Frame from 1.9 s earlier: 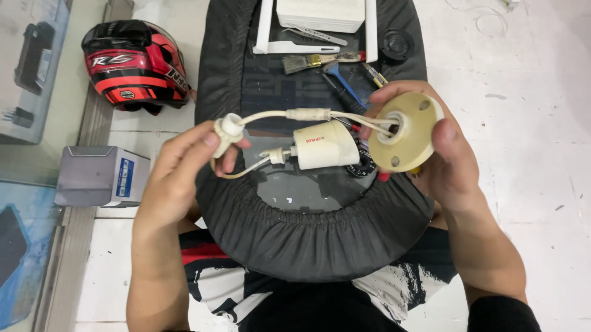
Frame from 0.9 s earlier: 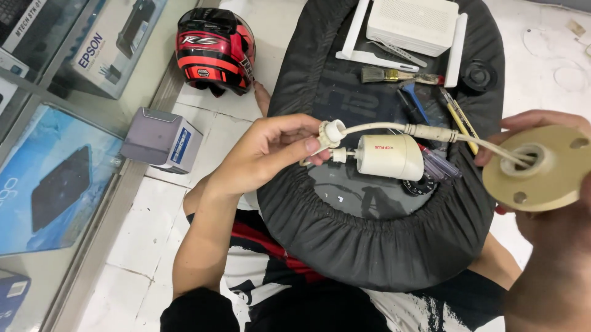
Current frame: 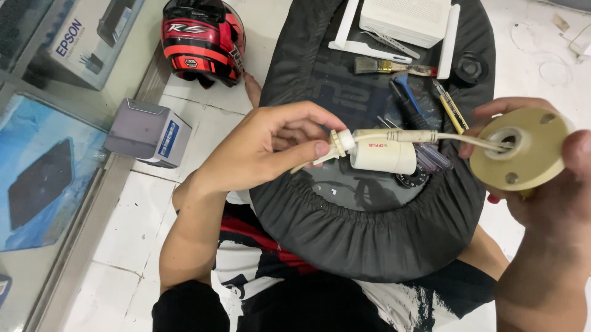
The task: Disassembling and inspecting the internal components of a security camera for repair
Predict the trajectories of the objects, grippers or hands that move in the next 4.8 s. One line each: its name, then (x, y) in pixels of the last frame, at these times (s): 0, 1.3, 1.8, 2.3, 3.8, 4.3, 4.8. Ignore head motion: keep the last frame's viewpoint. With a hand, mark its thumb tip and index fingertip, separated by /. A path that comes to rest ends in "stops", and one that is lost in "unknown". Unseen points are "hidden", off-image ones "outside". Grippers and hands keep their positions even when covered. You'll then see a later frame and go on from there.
cream threaded swivel joint: (338, 145) (356, 134) (353, 134) (349, 132) (332, 145) (335, 152) (328, 131)
cream security camera body with cable: (382, 153) (396, 149) (391, 150) (388, 149) (389, 148) (397, 145) (389, 144)
left hand: (331, 148)/(345, 132) (358, 145)/(352, 125) (353, 142)/(349, 128) (347, 136)/(357, 122) (330, 156)/(350, 137) (348, 164)/(358, 129) (337, 143)/(338, 127)

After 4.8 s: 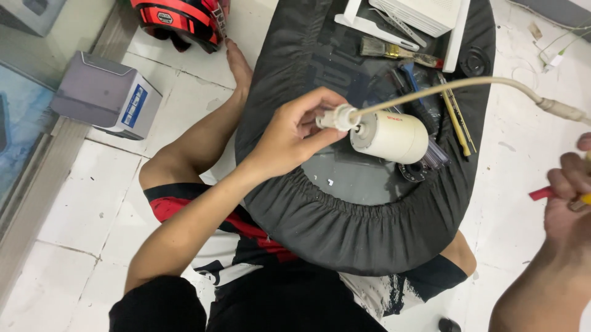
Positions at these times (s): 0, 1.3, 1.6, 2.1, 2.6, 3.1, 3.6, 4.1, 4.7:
cream threaded swivel joint: (339, 118) (382, 109) (404, 125) (415, 139) (421, 143) (419, 142) (419, 140) (413, 155) (412, 165)
cream security camera body with cable: (391, 136) (378, 136) (372, 138) (378, 108) (386, 103) (384, 102) (380, 105) (370, 115) (362, 120)
left hand: (347, 134)/(350, 115) (369, 125)/(375, 101) (382, 140)/(397, 107) (375, 141)/(372, 126) (393, 141)/(393, 127) (391, 140)/(389, 127) (388, 141)/(391, 137) (382, 156)/(380, 163) (377, 176)/(378, 182)
right hand: outside/(589, 150) (485, 170)/(491, 166) (403, 138)/(418, 104) (415, 153)/(431, 137) (426, 151)/(439, 136) (413, 152)/(432, 133) (417, 153)/(430, 126) (419, 158)/(436, 157) (417, 169)/(438, 151)

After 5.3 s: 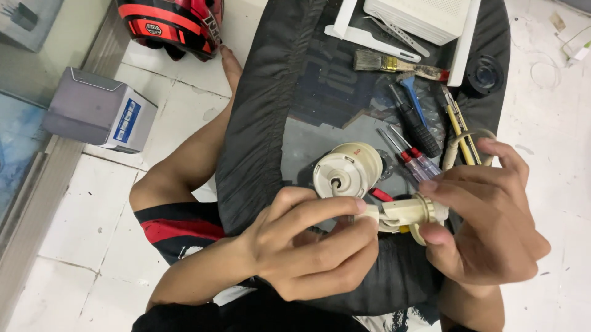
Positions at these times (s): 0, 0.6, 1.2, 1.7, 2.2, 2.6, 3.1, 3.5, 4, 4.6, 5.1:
cream threaded swivel joint: (414, 210) (408, 205) (402, 228) (406, 227) (416, 216) (431, 214) (427, 229) (424, 231) (415, 227) (408, 220) (422, 204)
cream security camera body with cable: (347, 171) (352, 167) (351, 175) (364, 175) (348, 179) (350, 176) (347, 173) (344, 173) (345, 172) (345, 169) (352, 176)
left hand: (364, 226)/(373, 244) (375, 222)/(376, 229) (363, 240)/(354, 247) (372, 261)/(368, 179) (339, 195)/(347, 166) (343, 188)/(356, 171) (358, 210)/(367, 199) (365, 222)/(361, 206) (377, 231)/(366, 212) (378, 220)/(366, 201) (392, 215)/(379, 181)
right hand: (428, 230)/(430, 191) (414, 219)/(426, 186) (417, 239)/(429, 215) (415, 239)/(427, 217) (414, 224)/(438, 202) (430, 222)/(449, 199) (426, 233)/(444, 212) (425, 237)/(443, 217) (417, 238)/(437, 215) (415, 238)/(419, 212) (430, 227)/(425, 186)

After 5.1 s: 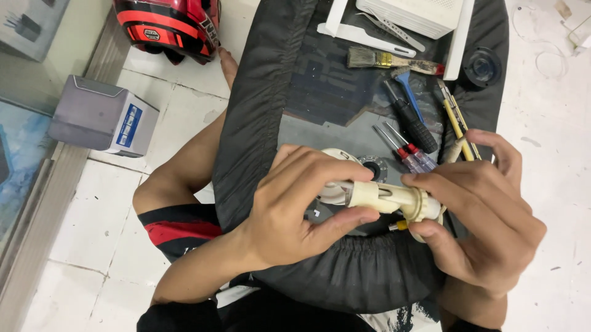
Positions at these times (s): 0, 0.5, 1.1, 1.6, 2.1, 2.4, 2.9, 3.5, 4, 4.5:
cream threaded swivel joint: (409, 202) (414, 193) (418, 188) (408, 195) (425, 207) (426, 208) (421, 206) (505, 146) (492, 164) (496, 196)
cream security camera body with cable: (337, 175) (338, 190) (343, 195) (354, 212) (364, 220) (380, 229) (359, 230) (363, 217) (397, 227) (377, 216)
left hand: (376, 213)/(365, 179) (377, 209)/(369, 175) (382, 209)/(378, 170) (390, 207)/(386, 183) (386, 219)/(380, 193) (383, 219)/(368, 198) (372, 226)/(365, 208) (333, 163)/(342, 158) (392, 164)/(392, 135) (530, 170)/(495, 166)
right hand: (417, 225)/(413, 183) (429, 211)/(417, 173) (433, 203)/(419, 167) (407, 206)/(418, 176) (414, 211)/(426, 183) (423, 210)/(425, 183) (424, 220)/(422, 180) (490, 148)/(481, 128) (486, 168)/(463, 151) (493, 204)/(467, 181)

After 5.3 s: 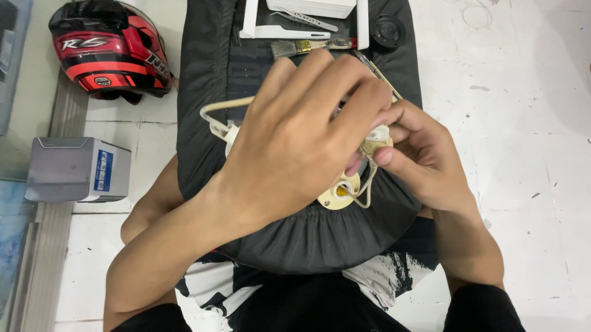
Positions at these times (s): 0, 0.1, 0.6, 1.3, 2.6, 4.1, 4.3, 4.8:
round beige mounting base: (339, 190) (339, 190) (339, 190) (347, 174) (398, 191) (402, 184) stops
cream threaded swivel joint: (376, 139) (375, 141) (368, 149) (354, 121) (330, 111) stops
left hand: (342, 111)/(368, 107) (366, 97)/(364, 105) (357, 111)/(352, 112) (343, 78)/(340, 87) (398, 197)/(407, 146) (377, 173)/(378, 177) (374, 170)/(378, 170) (366, 173)/(373, 161)
right hand: (377, 154)/(366, 134) (374, 157)/(364, 134) (369, 173)/(363, 132) (330, 199)/(337, 152) (378, 213)/(388, 167) (376, 233)/(390, 147) (386, 220)/(394, 148) (383, 226)/(401, 147)

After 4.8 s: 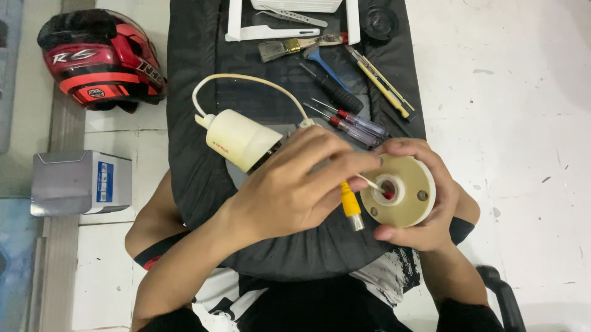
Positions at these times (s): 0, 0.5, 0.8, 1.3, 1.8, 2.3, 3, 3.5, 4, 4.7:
round beige mounting base: (398, 191) (397, 181) (362, 177) (348, 185) stops
cream threaded swivel joint: (309, 125) (309, 125) (309, 125) (309, 125) (309, 125) (308, 148) (361, 152) (366, 155) (326, 145) (322, 156)
left hand: (356, 183)/(363, 170) (359, 174)/(357, 168) (317, 143)/(331, 141) (346, 179)/(345, 173) (328, 233)/(333, 223) (322, 326)/(349, 224) (328, 133)/(337, 126) (347, 154)/(334, 141) (328, 161)/(332, 150) (318, 164)/(324, 154)
right hand: (380, 235)/(395, 150) (369, 217)/(408, 148) (342, 207)/(370, 155) (392, 168)/(396, 161) (343, 171)/(349, 163) (321, 157)/(307, 148) (338, 165)/(352, 143) (350, 173)/(374, 149) (361, 194)/(368, 138) (350, 189)/(358, 154)

